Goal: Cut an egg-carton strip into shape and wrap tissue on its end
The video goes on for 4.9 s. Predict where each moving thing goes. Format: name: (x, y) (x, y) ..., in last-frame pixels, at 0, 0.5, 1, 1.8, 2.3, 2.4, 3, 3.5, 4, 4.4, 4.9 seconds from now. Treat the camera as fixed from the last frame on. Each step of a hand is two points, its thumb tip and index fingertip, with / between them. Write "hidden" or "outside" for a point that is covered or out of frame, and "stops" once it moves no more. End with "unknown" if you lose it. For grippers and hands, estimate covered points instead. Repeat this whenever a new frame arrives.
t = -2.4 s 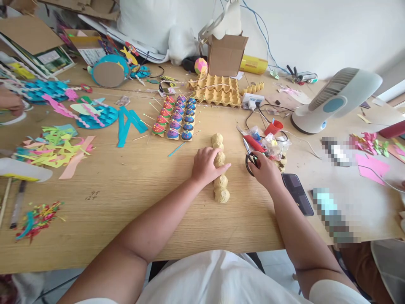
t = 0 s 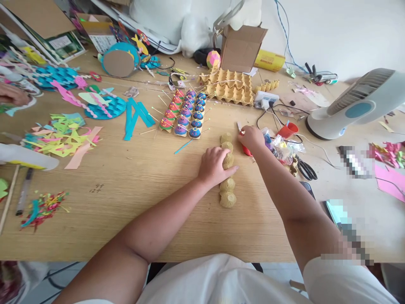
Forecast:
small bag of light green clay: (268, 162) (268, 162) (268, 162) (267, 159) (261, 145) (259, 144) (254, 118) (243, 125) stops
small bag of blue clay: (268, 139) (268, 139) (268, 139) (268, 139) hidden hidden hidden (265, 135) (249, 121) (246, 117) (246, 117)
right hand: (241, 135)/(241, 132) (253, 123)/(250, 122) (263, 139)/(262, 141) (265, 158)/(265, 156) (259, 146)/(256, 144) (257, 146)/(255, 144) (251, 123)/(248, 113) (260, 138)/(271, 133) (253, 118)/(257, 121) unknown

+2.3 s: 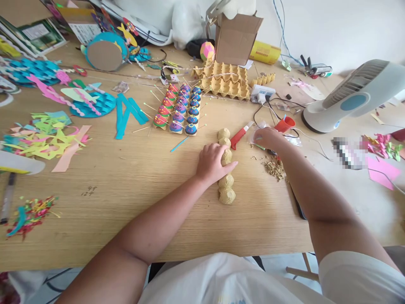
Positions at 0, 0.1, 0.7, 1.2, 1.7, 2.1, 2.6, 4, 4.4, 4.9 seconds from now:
small bag of light green clay: (258, 140) (257, 139) (250, 112) (239, 120) stops
small bag of blue clay: hidden hidden hidden (262, 129) (246, 116) (242, 111) stops
bunch of toothpicks: hidden hidden hidden hidden hidden hidden hidden hidden (274, 119) (303, 107)
right hand: (256, 141)/(253, 139) (255, 141)/(252, 139) (248, 117)/(245, 107) (257, 133)/(268, 128) (250, 112)/(253, 115) unknown

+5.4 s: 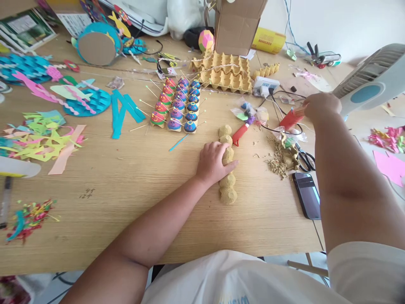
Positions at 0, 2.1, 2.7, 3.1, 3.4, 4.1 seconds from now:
pile of egg-carton scraps: (281, 161) (281, 161) (281, 161) (281, 161) (293, 156) (292, 150)
right hand: (305, 109)/(304, 105) (270, 132)/(265, 131) (255, 126)/(253, 119) (261, 144)/(259, 136) (249, 149)/(249, 136) (263, 169)/(263, 150)

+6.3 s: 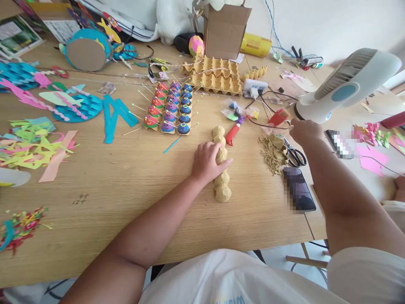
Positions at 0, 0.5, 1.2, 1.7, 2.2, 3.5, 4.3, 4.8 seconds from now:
small clear bag of white material: (291, 130) (244, 154) (243, 156) (243, 156) (243, 156) (243, 156) (243, 155) (244, 150)
small bag of dark green clay: hidden hidden (285, 138) (290, 137) (283, 123) (260, 117) stops
left hand: (229, 159)/(223, 146) (228, 159)/(223, 146) (229, 159)/(223, 146) (229, 160)/(223, 146) (229, 159)/(223, 146) (229, 159)/(223, 146) (220, 147)/(218, 140) (217, 145)/(216, 139)
right hand: (294, 129)/(292, 125) (249, 162)/(238, 158) (282, 137)/(285, 138) (296, 133)/(298, 133) (289, 122)/(292, 123) (253, 125)/(270, 124) (242, 148)/(241, 143) (238, 157)/(243, 144)

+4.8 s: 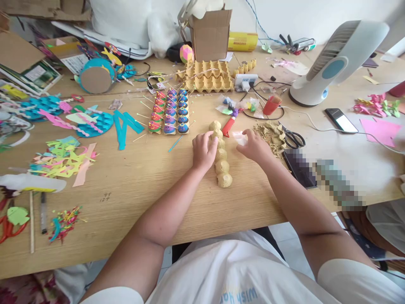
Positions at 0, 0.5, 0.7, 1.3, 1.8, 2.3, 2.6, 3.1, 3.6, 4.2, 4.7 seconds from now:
red utility knife: (229, 125) (228, 118) (227, 115) (246, 111) (245, 118) stops
small clear bag of white material: (240, 139) (229, 123) (224, 122) (241, 118) (227, 137) (224, 141) (226, 136) (226, 136) (225, 134) (229, 135) (222, 141)
left hand: (215, 137)/(213, 132) (216, 141)/(214, 134) (217, 141)/(214, 134) (218, 141)/(215, 135) (215, 136)/(217, 136) (216, 138)/(217, 141) (218, 139)/(219, 141) (217, 138)/(218, 140) (220, 139)/(222, 138) (221, 139)/(222, 139) (219, 140)/(219, 141)
right hand: (236, 146)/(239, 134) (224, 132)/(228, 124) (221, 130)/(224, 125) (238, 128)/(240, 121) (215, 143)/(226, 130) (213, 146)/(220, 134) (217, 142)/(220, 127) (221, 142)/(223, 122) (218, 143)/(220, 143) (223, 141)/(222, 147) (221, 142)/(223, 148)

